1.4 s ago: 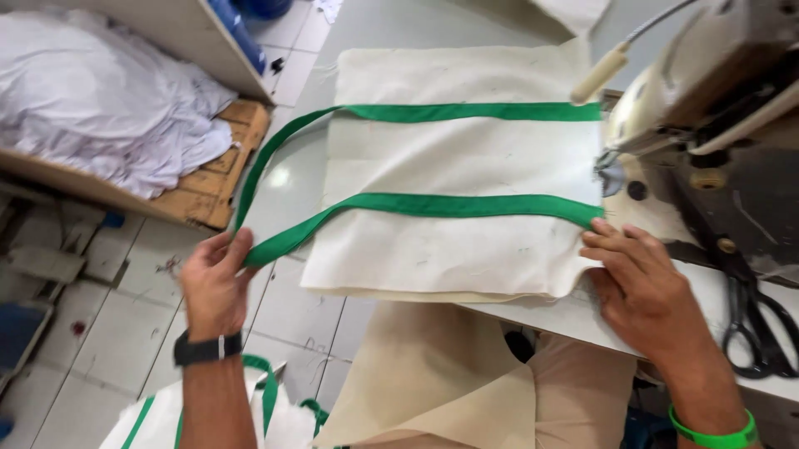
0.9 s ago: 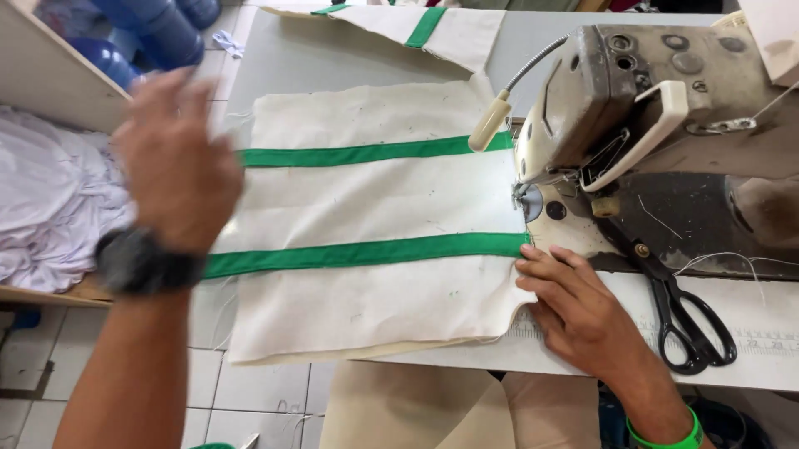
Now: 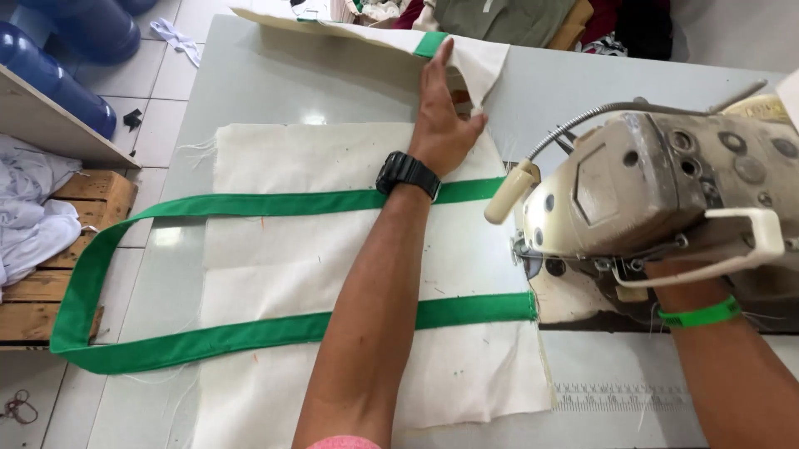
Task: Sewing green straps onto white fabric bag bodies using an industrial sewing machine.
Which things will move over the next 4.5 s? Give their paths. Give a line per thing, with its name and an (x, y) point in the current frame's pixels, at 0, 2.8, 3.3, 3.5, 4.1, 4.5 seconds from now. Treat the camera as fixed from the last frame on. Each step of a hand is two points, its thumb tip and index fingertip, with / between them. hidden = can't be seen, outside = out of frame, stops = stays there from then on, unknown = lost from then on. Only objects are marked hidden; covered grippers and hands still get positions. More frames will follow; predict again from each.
white tote bag with green straps: (362, 277) (362, 277) (362, 277) (362, 277) (362, 277) (359, 243)
white tote bag with green straps: (393, 44) outside outside outside outside hidden
left hand: (484, 114)/(446, 37) outside outside outside outside/(326, 430) (399, 328)/(357, 249)

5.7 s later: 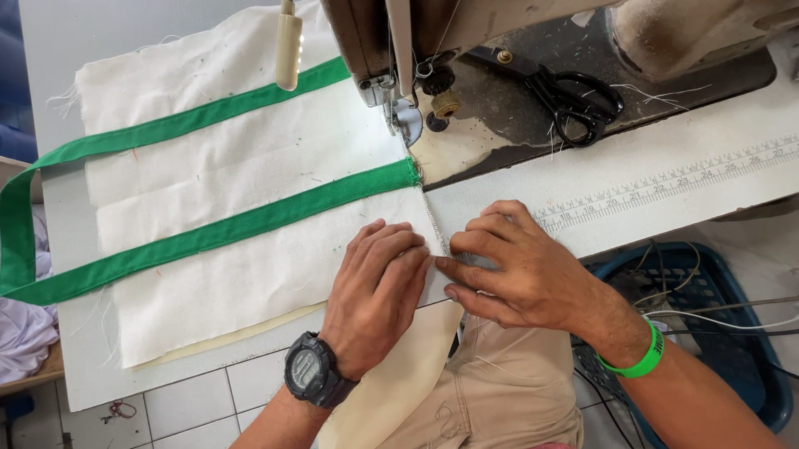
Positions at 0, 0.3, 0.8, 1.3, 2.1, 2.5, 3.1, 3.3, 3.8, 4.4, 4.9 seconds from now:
white tote bag with green straps: (256, 181) (257, 183) (253, 173) (250, 181) (239, 148) (232, 132) (225, 96) (220, 84) (214, 67) (213, 68) (298, 299)
left hand: (424, 262)/(424, 253) (428, 268)/(430, 261) (407, 218)/(407, 181) (407, 210)/(409, 178) (399, 178)/(398, 139) (393, 163)/(388, 132) (379, 127)/(368, 105) (374, 117)/(367, 96) (363, 95)/(357, 72) (341, 97)/(331, 42) (361, 208)/(337, 149)
right hand: (445, 285)/(442, 263) (449, 280)/(444, 266) (438, 283)/(433, 272) (446, 277)/(435, 262) (432, 239)/(425, 225) (425, 224)/(414, 200) (411, 197)/(405, 167) (410, 187)/(406, 157) (432, 193)/(420, 153) (540, 268)/(535, 210) (419, 277)/(416, 253)

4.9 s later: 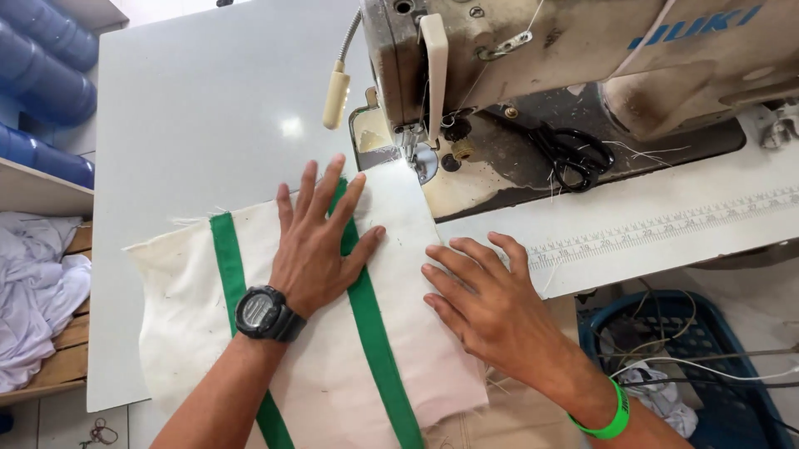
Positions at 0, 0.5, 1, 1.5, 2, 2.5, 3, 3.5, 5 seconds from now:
white tote bag with green straps: (306, 318) (307, 306) (305, 289) (307, 289) (296, 294) (311, 312) (306, 300) (311, 320) (304, 297)
left hand: (378, 231)/(363, 179) (421, 241)/(417, 193) (419, 229)/(413, 175) (275, 309)/(204, 268) (451, 445)/(445, 382) (448, 444)/(456, 421) (161, 436)/outside (204, 445)/(208, 423) (436, 444)/(425, 448)
right hand: (428, 294)/(426, 272) (434, 301)/(432, 277) (432, 283)/(430, 260) (476, 407)/(511, 315) (462, 418)/(469, 401) (464, 407)/(459, 393) (481, 401)/(471, 387) (479, 402)/(470, 388) (466, 375)/(478, 342)

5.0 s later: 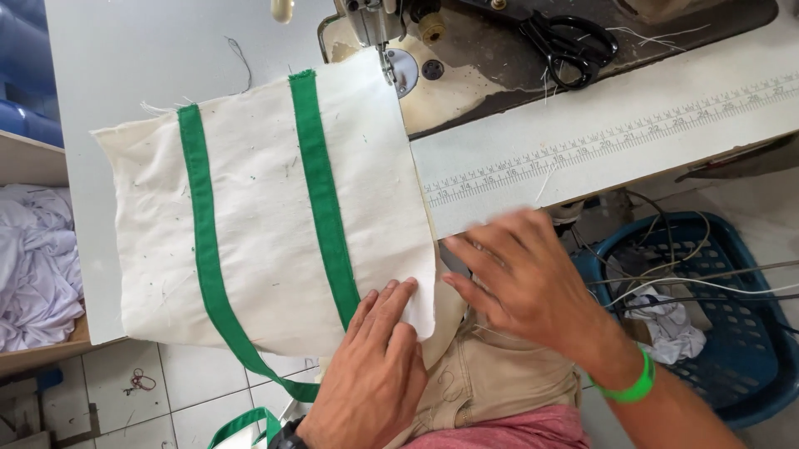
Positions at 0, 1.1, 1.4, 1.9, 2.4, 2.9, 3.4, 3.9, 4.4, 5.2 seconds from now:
white tote bag with green straps: (268, 212) (268, 204) (269, 197) (271, 195) (271, 190) (265, 161) (263, 134) (261, 129) (255, 141) (255, 138)
left hand: (415, 347)/(406, 352) (423, 272)/(409, 201) (397, 244)/(405, 232) (410, 228)/(410, 203) (419, 216)/(413, 181) (412, 183)/(406, 147) (397, 138)/(393, 100) (414, 186)/(397, 153) (390, 212)/(397, 204) (402, 181)/(395, 150)
right hand: (442, 278)/(452, 243) (435, 262)/(438, 233) (432, 262)/(436, 231) (431, 260)/(443, 233) (430, 267)/(447, 239) (419, 238)/(441, 202) (399, 196)/(423, 149) (428, 248)/(436, 180) (412, 270)/(427, 204) (408, 265)/(440, 223)

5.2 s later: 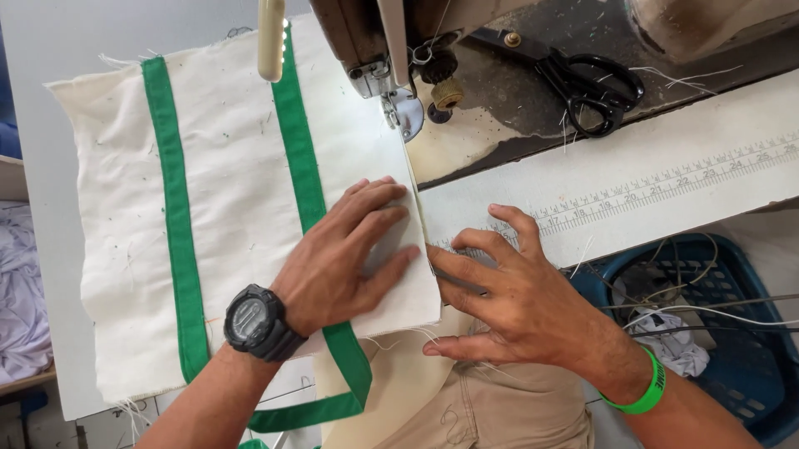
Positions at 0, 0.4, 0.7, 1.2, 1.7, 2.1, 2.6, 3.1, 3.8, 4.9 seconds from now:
white tote bag with green straps: (243, 210) (246, 206) (240, 208) (244, 206) (251, 205) (252, 190) (242, 157) (238, 148) (248, 159) (242, 155)
left hand: (413, 251)/(405, 215) (407, 252)/(404, 246) (419, 258)/(413, 247) (418, 255)/(414, 250) (418, 250)/(416, 243) (413, 226)/(413, 219) (381, 196)/(408, 184) (252, 265)/(183, 208) (403, 248)/(415, 239) (406, 248)/(417, 234)
right hand: (421, 351)/(455, 296) (422, 353)/(428, 280) (420, 350)/(433, 287) (421, 351)/(430, 284) (420, 342)/(431, 280) (412, 312)/(428, 251) (402, 276)/(418, 211) (410, 301)/(410, 239) (423, 294)/(437, 249) (430, 273)/(440, 251)

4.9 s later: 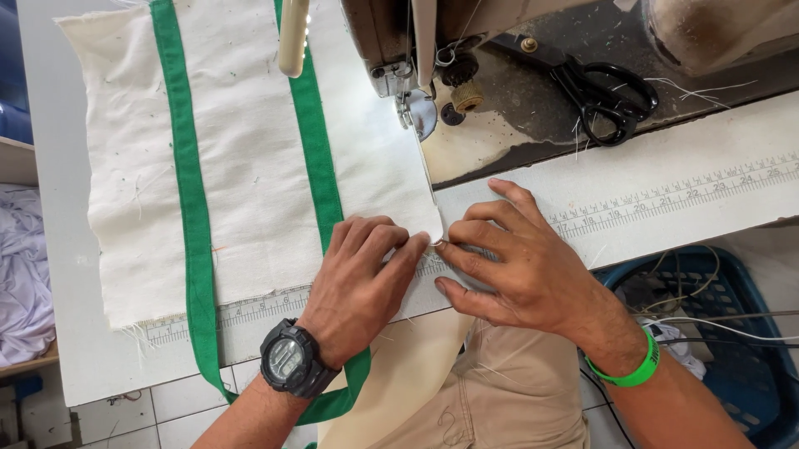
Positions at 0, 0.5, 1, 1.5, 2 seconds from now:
white tote bag with green straps: (253, 152) (253, 151) (245, 144) (244, 132) (226, 110)
left hand: (411, 250)/(424, 236) (406, 247)/(421, 239) (414, 232)/(411, 209) (411, 227)/(412, 208) (396, 187)/(397, 173)
right hand: (435, 276)/(445, 254) (441, 273)/(445, 251) (441, 280)/(445, 256) (432, 271)/(444, 244) (420, 236)/(434, 200)

